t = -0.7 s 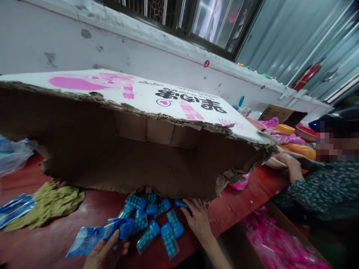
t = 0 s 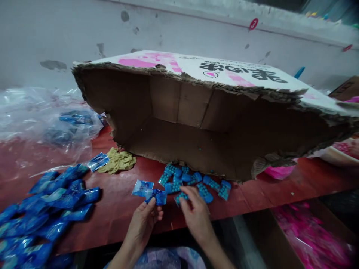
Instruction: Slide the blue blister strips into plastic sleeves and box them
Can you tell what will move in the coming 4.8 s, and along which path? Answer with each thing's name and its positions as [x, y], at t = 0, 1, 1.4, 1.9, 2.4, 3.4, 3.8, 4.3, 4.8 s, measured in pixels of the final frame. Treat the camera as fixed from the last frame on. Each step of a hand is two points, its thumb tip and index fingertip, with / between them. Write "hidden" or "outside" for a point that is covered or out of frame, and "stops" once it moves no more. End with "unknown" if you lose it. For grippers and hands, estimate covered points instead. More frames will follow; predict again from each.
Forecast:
blue printed plastic sleeve: [156, 197] [117, 229] [111, 224] [100, 236] [102, 234] [102, 238] [96, 247] [99, 243] [106, 239]
blue-capped clear bead pack: [166, 176] [164, 177] [164, 192] [154, 205] [151, 214] [135, 229] [128, 239] [124, 237] [124, 234]
left hand: [158, 200]/[156, 204] [140, 216]/[139, 222] [138, 210]/[138, 215] [134, 219]/[135, 216] [134, 215]/[136, 215] [137, 215]/[142, 218] [136, 222]/[145, 214] [140, 221]/[146, 226] [138, 218]/[146, 218]
right hand: [186, 198]/[181, 188] [169, 186]/[161, 180] [163, 183]/[166, 181] [156, 201]/[161, 191] [153, 213]/[161, 203] [146, 231]/[148, 215] [139, 247]/[146, 203] [136, 241]/[138, 215] [140, 228]/[141, 210]

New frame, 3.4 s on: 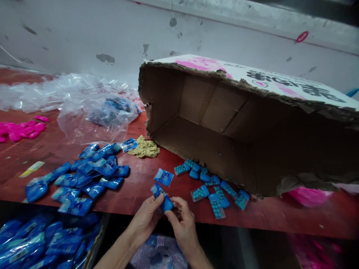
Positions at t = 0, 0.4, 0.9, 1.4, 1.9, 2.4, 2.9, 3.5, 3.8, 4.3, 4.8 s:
blue printed plastic sleeve: [160, 197] [162, 200] [161, 200] [160, 200] [154, 196] [139, 189] [128, 173] stops
blue-capped clear bead pack: [167, 204] [165, 209] [164, 206] [164, 203] [159, 199] [145, 191] [133, 173] stops
blue-capped clear bead pack: [200, 193] [200, 193] [200, 193] [200, 193] [200, 193] [200, 193] [194, 189] [196, 184] [193, 189] [186, 193] [186, 198]
left hand: [165, 195]/[168, 199] [163, 200]/[171, 197] [166, 201]/[170, 207] [162, 199]/[169, 200] [163, 198]/[166, 199] [148, 189]/[152, 194] [155, 194]/[152, 189] [192, 189]/[195, 182] [193, 189]/[193, 185] [191, 191]/[185, 191] [190, 192]/[186, 193]
right hand: [168, 211]/[171, 199] [163, 222]/[172, 188] [161, 216]/[164, 196] [166, 207]/[164, 193] [155, 211]/[161, 191] [168, 207]/[167, 188] [200, 193]/[201, 181] [198, 188]/[196, 179] [196, 184]/[191, 180] [189, 187]/[183, 185] [191, 186]/[185, 186]

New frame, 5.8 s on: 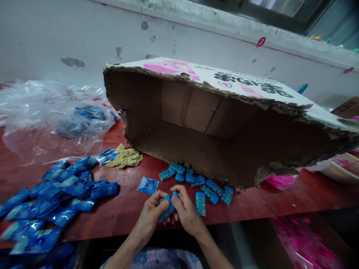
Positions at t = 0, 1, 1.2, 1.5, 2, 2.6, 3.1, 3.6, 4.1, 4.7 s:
blue-capped clear bead pack: [167, 208] [177, 192] [179, 189] [183, 190] [187, 191] [188, 181] [188, 180] [193, 176] [185, 171] [184, 177]
left hand: [170, 199]/[170, 202] [175, 187]/[173, 182] [175, 184]/[176, 181] [181, 191]/[180, 184] [185, 194]/[185, 187] [182, 183]/[181, 177] [186, 183]/[186, 178] [186, 179]/[184, 174] [178, 177]/[175, 172] [181, 185]/[180, 179]
right hand: [174, 195]/[171, 192] [218, 172]/[216, 170] [216, 172]/[213, 172] [200, 172]/[198, 174] [184, 185]/[183, 188] unknown

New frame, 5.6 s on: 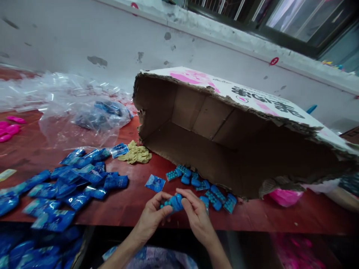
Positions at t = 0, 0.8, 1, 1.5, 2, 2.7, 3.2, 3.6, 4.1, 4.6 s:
blue-capped clear bead pack: [173, 203] [167, 207] [174, 199] [178, 194] stops
blue printed plastic sleeve: [155, 183] [155, 183] [155, 183] [155, 183] [155, 183] [154, 185] [150, 182] [150, 183] [154, 195] [152, 198]
left hand: [173, 207]/[171, 201] [167, 207]/[167, 191] [157, 202]/[159, 192] [142, 198]/[144, 195] [139, 197]/[142, 195] [145, 191]/[145, 190] [149, 183]/[145, 180] [147, 186]/[145, 184] [152, 192]/[151, 194] [154, 192]/[152, 196]
right hand: [181, 200]/[175, 190] [171, 199]/[168, 200] [179, 191]/[176, 194] [156, 172]/[154, 168] [150, 167]/[150, 164] [159, 184]/[159, 185] [156, 179]/[154, 180] [157, 176]/[156, 180] [154, 194]/[153, 190] [158, 192]/[155, 199]

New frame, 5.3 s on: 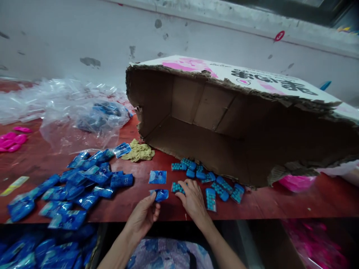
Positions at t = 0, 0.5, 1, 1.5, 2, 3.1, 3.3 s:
blue-capped clear bead pack: [179, 188] [182, 187] [186, 186] [180, 185] [174, 197] [167, 206] [170, 202]
right hand: [180, 192]/[179, 182] [178, 188]/[179, 176] [170, 192]/[169, 181] [180, 189]/[181, 179] [176, 203]/[172, 191] [169, 212]/[165, 197] [168, 208]/[167, 193]

